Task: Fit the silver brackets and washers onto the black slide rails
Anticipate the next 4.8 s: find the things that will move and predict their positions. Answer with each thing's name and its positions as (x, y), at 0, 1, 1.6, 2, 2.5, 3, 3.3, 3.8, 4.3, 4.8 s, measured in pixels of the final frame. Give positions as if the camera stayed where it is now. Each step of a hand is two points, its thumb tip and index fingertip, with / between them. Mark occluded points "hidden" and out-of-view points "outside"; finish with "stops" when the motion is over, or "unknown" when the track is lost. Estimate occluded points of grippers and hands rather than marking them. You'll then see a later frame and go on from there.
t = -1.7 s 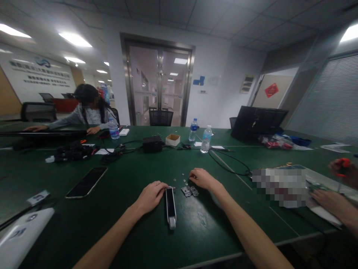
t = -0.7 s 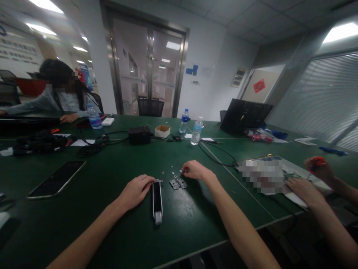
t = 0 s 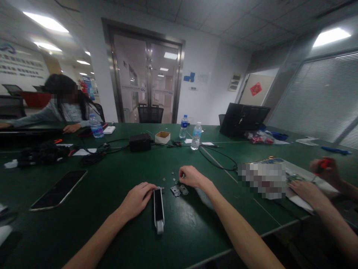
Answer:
small metal washer: (180, 178) (165, 189) (163, 189) hidden hidden hidden hidden hidden hidden hidden
right hand: (182, 180)/(180, 179) (166, 192)/(165, 190) (164, 191)/(163, 185) (183, 181)/(180, 182) (186, 182)/(183, 182) (185, 186)/(183, 185) (185, 187)/(183, 185) (187, 184)/(184, 183) (184, 189)/(184, 184) (185, 185)/(183, 182)

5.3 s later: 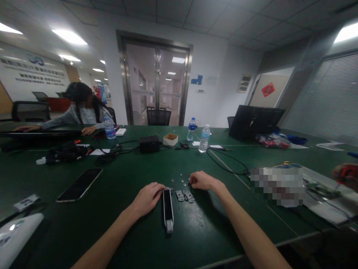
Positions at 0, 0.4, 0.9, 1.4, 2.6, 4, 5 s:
small metal washer: hidden hidden (189, 185) (184, 185) (187, 178) (174, 190) (171, 189)
right hand: (194, 187)/(191, 185) (193, 188)/(191, 188) (191, 190)/(192, 190) (186, 187)/(186, 186) (189, 180)/(187, 180) (177, 192)/(174, 190) (173, 193)/(169, 189)

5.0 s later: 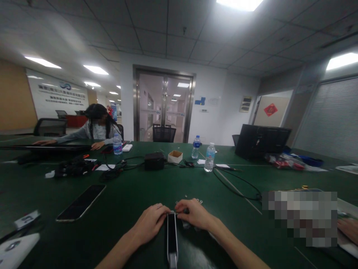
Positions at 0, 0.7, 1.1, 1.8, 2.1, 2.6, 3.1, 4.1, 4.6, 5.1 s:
left hand: (165, 216)/(171, 216) (165, 215)/(171, 216) (165, 216)/(171, 216) (165, 215)/(171, 216) (165, 216)/(171, 216) (166, 216)/(171, 216) (166, 216)/(170, 213) (164, 213)/(169, 207) (168, 213)/(172, 213) (169, 216)/(171, 216)
right hand: (178, 218)/(174, 212) (180, 216)/(178, 215) (180, 217)/(179, 215) (180, 217)/(177, 214) (179, 216)/(177, 215) (180, 217)/(178, 212) (199, 207)/(196, 207) (196, 215)/(194, 213) (172, 213)/(170, 211) (171, 214)/(171, 210)

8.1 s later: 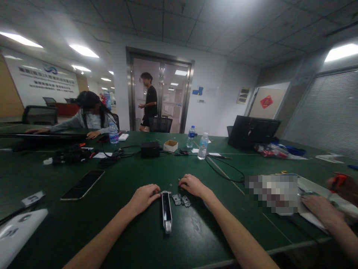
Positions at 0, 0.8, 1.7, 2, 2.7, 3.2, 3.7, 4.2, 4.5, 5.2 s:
right hand: (182, 186)/(179, 186) (169, 189)/(168, 190) (164, 189)/(163, 189) (168, 188)/(166, 187) (177, 194)/(176, 196) (173, 194)/(172, 195) (173, 193)/(172, 195) (172, 194)/(172, 195) (178, 186)/(177, 187) (184, 192)/(182, 191)

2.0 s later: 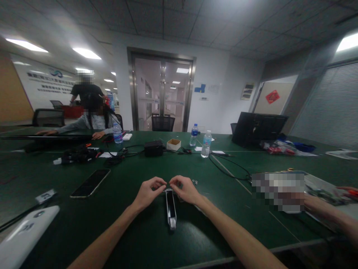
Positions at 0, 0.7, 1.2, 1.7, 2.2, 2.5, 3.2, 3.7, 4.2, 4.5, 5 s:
left hand: (165, 186)/(166, 184) (162, 192)/(162, 191) (161, 193)/(162, 193) (162, 193)/(163, 192) (165, 192)/(166, 192) (165, 193)/(166, 192) (165, 192)/(166, 190) (163, 186)/(165, 183) (169, 190)/(170, 187) (167, 191)/(169, 189) (161, 191)/(160, 189)
right hand: (171, 185)/(170, 185) (181, 192)/(180, 193) (177, 191)/(177, 192) (177, 191)/(176, 192) (176, 192)/(176, 192) (182, 184)/(181, 185) (188, 190)/(186, 189) (182, 187)/(181, 187) (169, 190)/(170, 189) (167, 190)/(170, 188) (177, 189)/(178, 190)

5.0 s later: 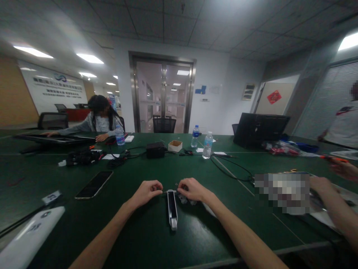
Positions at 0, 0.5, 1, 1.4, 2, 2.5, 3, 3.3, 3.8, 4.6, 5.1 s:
right hand: (178, 190)/(179, 191) (179, 193)/(179, 195) (177, 193)/(178, 194) (189, 180)/(188, 181) (195, 184)/(192, 183) (193, 184)/(192, 185) (192, 185)/(191, 186) (191, 184)/(191, 186) (179, 181)/(179, 184) (172, 187)/(171, 189) (182, 187)/(182, 188)

